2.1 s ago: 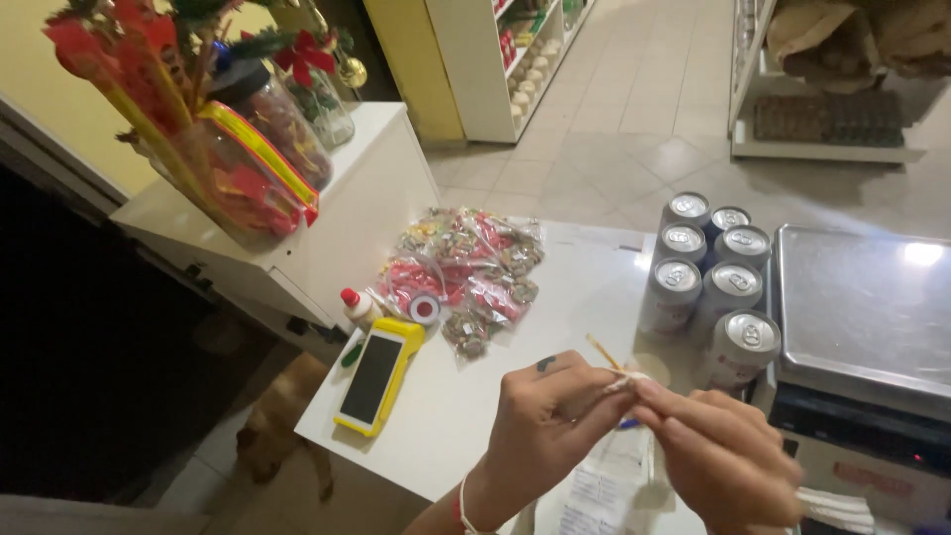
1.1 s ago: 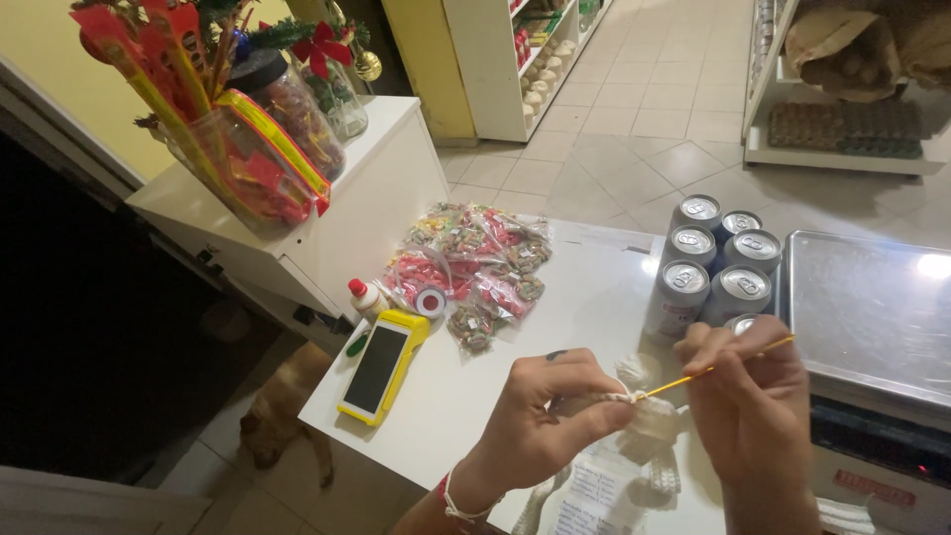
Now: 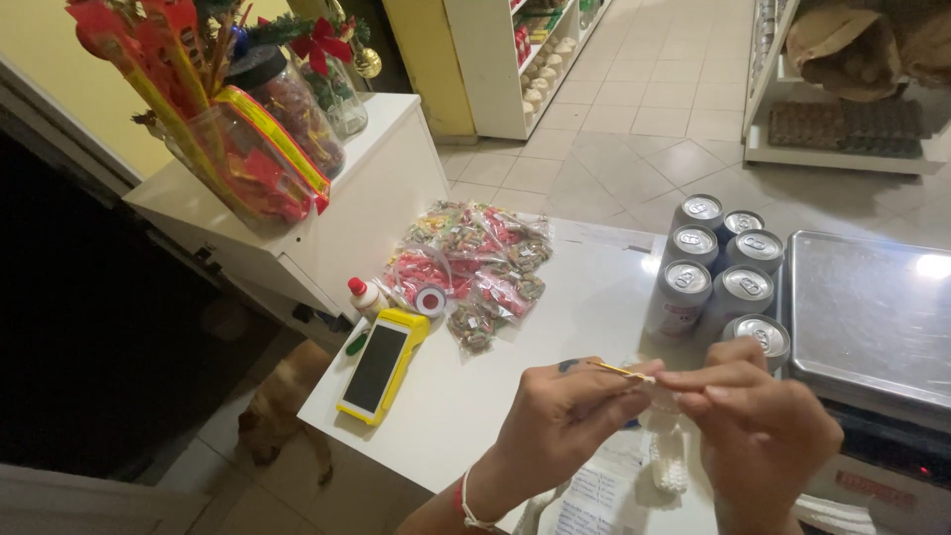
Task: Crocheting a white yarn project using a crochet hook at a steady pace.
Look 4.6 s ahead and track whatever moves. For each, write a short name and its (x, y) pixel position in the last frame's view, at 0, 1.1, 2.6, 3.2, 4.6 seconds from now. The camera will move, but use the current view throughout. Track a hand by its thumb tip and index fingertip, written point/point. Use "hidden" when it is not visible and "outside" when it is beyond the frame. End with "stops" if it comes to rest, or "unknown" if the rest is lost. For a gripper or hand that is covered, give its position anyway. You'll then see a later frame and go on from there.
gold crochet hook: (666, 382) (716, 362) (661, 356) (666, 361) (647, 365)
white crocheted strip: (661, 422) (662, 410) (645, 405) (636, 407) (648, 417)
left hand: (643, 401)/(655, 382) (638, 399)/(651, 394) (638, 387)/(624, 406) (606, 391)/(591, 416) (628, 435)/(612, 417)
right hand: (673, 396)/(710, 400) (715, 354)/(730, 357) (671, 345)/(677, 356) (642, 411)/(645, 393) (628, 376)/(641, 368)

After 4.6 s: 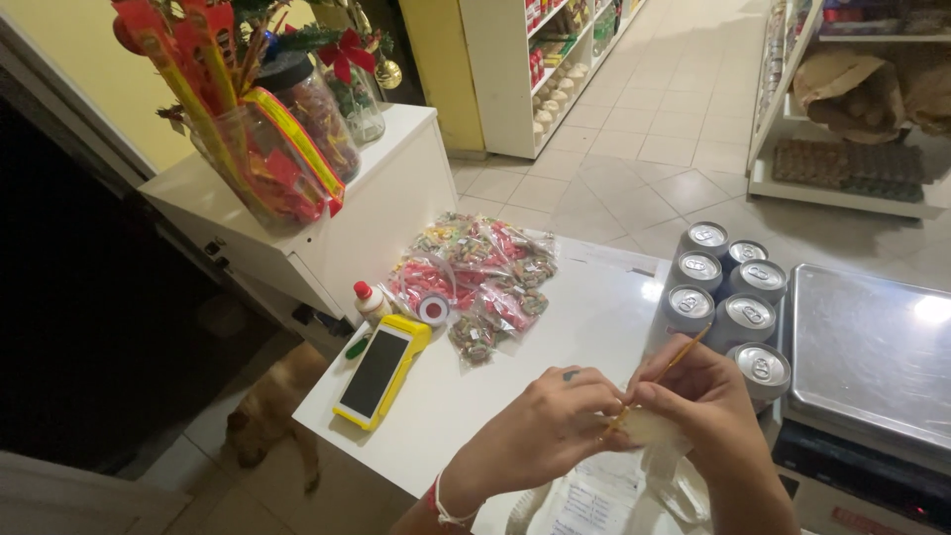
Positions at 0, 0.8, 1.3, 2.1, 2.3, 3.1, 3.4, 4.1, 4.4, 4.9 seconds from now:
gold crochet hook: (654, 380) (671, 380) (681, 382) (700, 367) (719, 365) (646, 399) (719, 405) (688, 401) (658, 394) (728, 384)
white crocheted strip: (654, 432) (668, 432) (675, 433) (681, 425) (682, 425) (642, 415) (674, 420) (661, 411) (656, 421) (666, 433)
left hand: (634, 448)/(618, 429) (644, 442)/(632, 420) (648, 435)/(645, 422) (650, 423)/(652, 418) (650, 432)/(648, 410) (642, 411)/(634, 396) (644, 418)/(646, 388) (628, 369)/(614, 373) (638, 384)/(628, 376) (646, 428)/(649, 415)
right hand: (635, 390)/(648, 384) (650, 386)/(669, 385) (661, 387)/(680, 383) (706, 355)/(707, 366) (722, 350)/(724, 364) (642, 423)/(670, 448) (706, 391)/(748, 406) (688, 410)/(746, 426) (649, 412)/(680, 416) (735, 381)/(742, 378)

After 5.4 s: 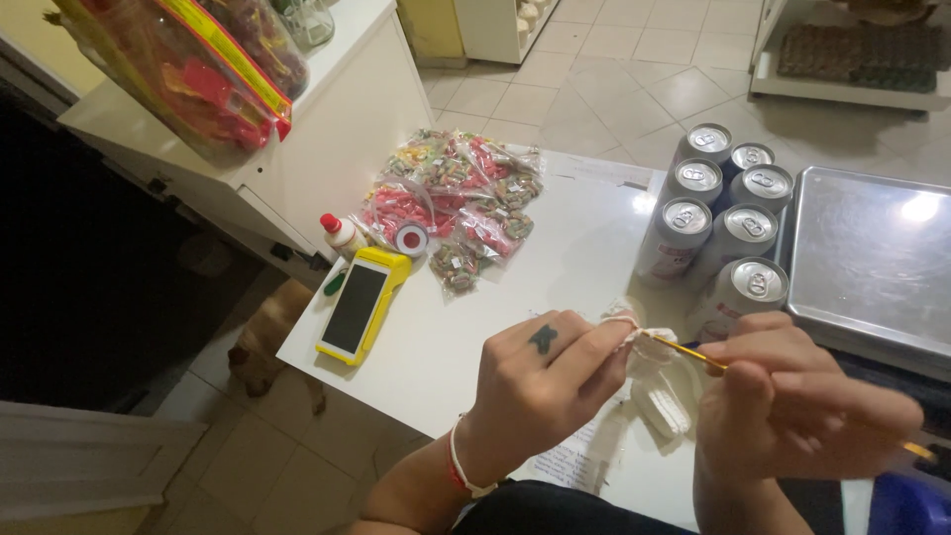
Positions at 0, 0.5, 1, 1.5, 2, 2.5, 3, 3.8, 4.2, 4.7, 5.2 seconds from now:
gold crochet hook: (758, 380) (724, 304) (765, 331) (782, 365) (785, 406) (783, 407) (787, 398) (777, 401) (775, 400) (730, 335) (649, 353)
white crocheted strip: (657, 367) (648, 373) (653, 370) (655, 370) (659, 370) (660, 371) (659, 372) (657, 372) (655, 372) (656, 373) (637, 361)
left hand: (631, 338)/(625, 322) (623, 357)/(633, 336) (629, 355)/(634, 332) (631, 355)/(636, 332) (634, 356)/(638, 335) (634, 354)/(635, 335) (632, 355)/(637, 333) (630, 353)/(634, 337) (629, 353)/(630, 338) (634, 361)/(634, 338) (618, 323)/(608, 315)
right hand: (750, 357)/(813, 382) (716, 287)/(730, 292) (753, 315)/(786, 318) (754, 338)/(808, 347) (756, 383)/(824, 416) (753, 379)/(806, 415) (770, 377)/(824, 402) (748, 387)/(810, 404) (747, 380)/(807, 403) (725, 331)/(750, 329) (645, 372)/(684, 402)

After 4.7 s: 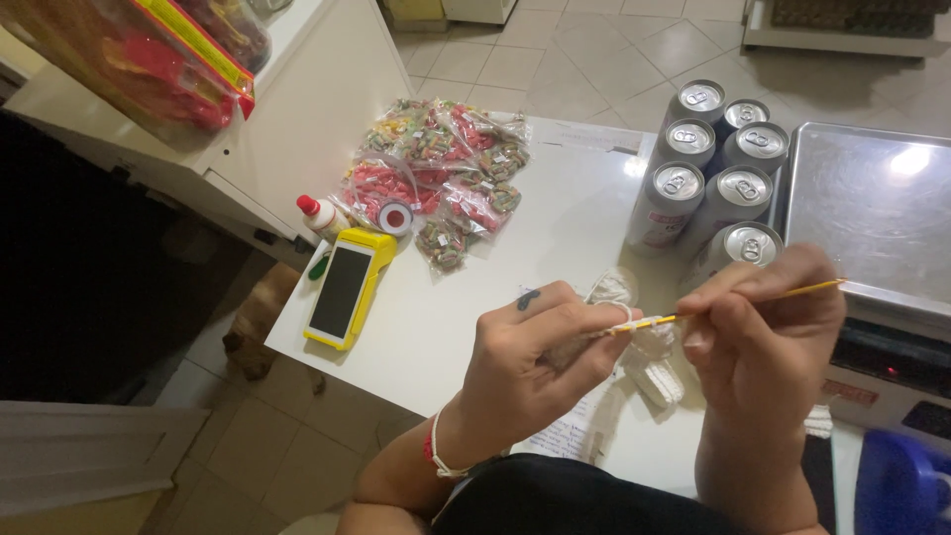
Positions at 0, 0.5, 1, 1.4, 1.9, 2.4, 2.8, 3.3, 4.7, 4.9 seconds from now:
gold crochet hook: (728, 306) (643, 329) (718, 297) (728, 301) (659, 281) (664, 262) (672, 258) (663, 271) (673, 266) (678, 264)
white crocheted strip: (651, 351) (631, 339) (647, 351) (632, 398) (623, 337) (610, 324) (628, 300) (634, 324) (649, 330) (652, 332)
left hand: (627, 339)/(626, 315) (609, 300)/(598, 291) (622, 351)/(630, 328) (610, 385)/(625, 382) (612, 333)/(615, 326) (604, 280)/(604, 294) (618, 284)/(608, 296) (610, 302)/(602, 310) (614, 334)/(606, 341) (610, 328)/(619, 306)
right hand: (723, 302)/(750, 299) (639, 350)/(681, 381) (725, 300)/(731, 295) (742, 299)/(745, 291) (669, 261)/(685, 280) (609, 290)/(601, 277) (645, 292)/(647, 266) (648, 271)/(627, 280) (659, 263)/(660, 270) (671, 255)/(679, 266)

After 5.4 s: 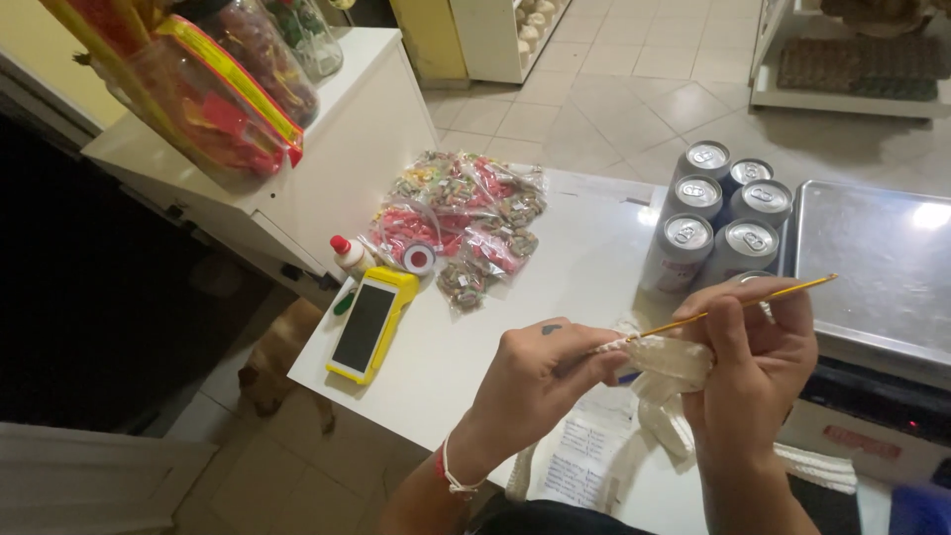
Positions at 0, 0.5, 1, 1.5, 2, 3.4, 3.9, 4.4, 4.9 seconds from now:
gold crochet hook: (719, 311) (713, 388) (744, 355) (706, 333) (671, 379) (657, 327) (664, 322) (689, 290) (754, 286)
white crocheted strip: (666, 363) (653, 370) (669, 373) (645, 369) (645, 381) (632, 382) (643, 368) (613, 328) (641, 330)
left hand: (621, 361)/(628, 336) (627, 343)/(611, 331) (624, 374)/(630, 347) (628, 374)/(620, 361) (625, 342)/(605, 319) (617, 375)/(616, 376) (570, 391)/(545, 371) (479, 321)/(477, 334) (424, 353)/(419, 363)
right hand: (724, 297)/(731, 302) (691, 375)/(737, 394) (721, 347)/(751, 347) (712, 327)/(723, 335) (686, 412)/(709, 419) (664, 312)/(677, 327) (662, 311)/(664, 328) (679, 284)/(684, 299) (750, 280)/(750, 293)

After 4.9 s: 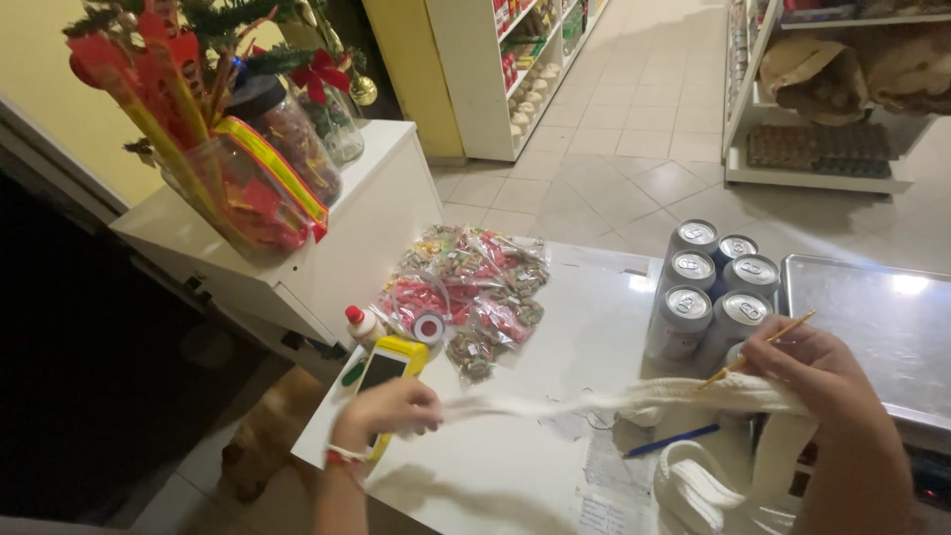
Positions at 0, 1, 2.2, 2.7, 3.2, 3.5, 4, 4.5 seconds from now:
gold crochet hook: (755, 351) (659, 385) (666, 377) (696, 373) (707, 397) (723, 407) (778, 427) (767, 480)
white crocheted strip: (654, 394) (662, 435) (672, 427) (673, 418) (669, 429) (678, 433) (705, 451) (690, 452)
left hand: (440, 419)/(435, 430) (626, 452)/(607, 463) (634, 462)/(645, 461) (633, 421)/(637, 423) (650, 437)/(664, 433) (642, 418)/(663, 401) (653, 432)/(667, 418) (648, 421)/(650, 395)
right hand: (751, 345)/(752, 358) (650, 382)/(656, 405) (665, 370)/(670, 380) (687, 369)/(693, 378) (696, 395)/(699, 395) (712, 399)/(713, 405) (774, 413)/(773, 423) (741, 464)/(778, 468)

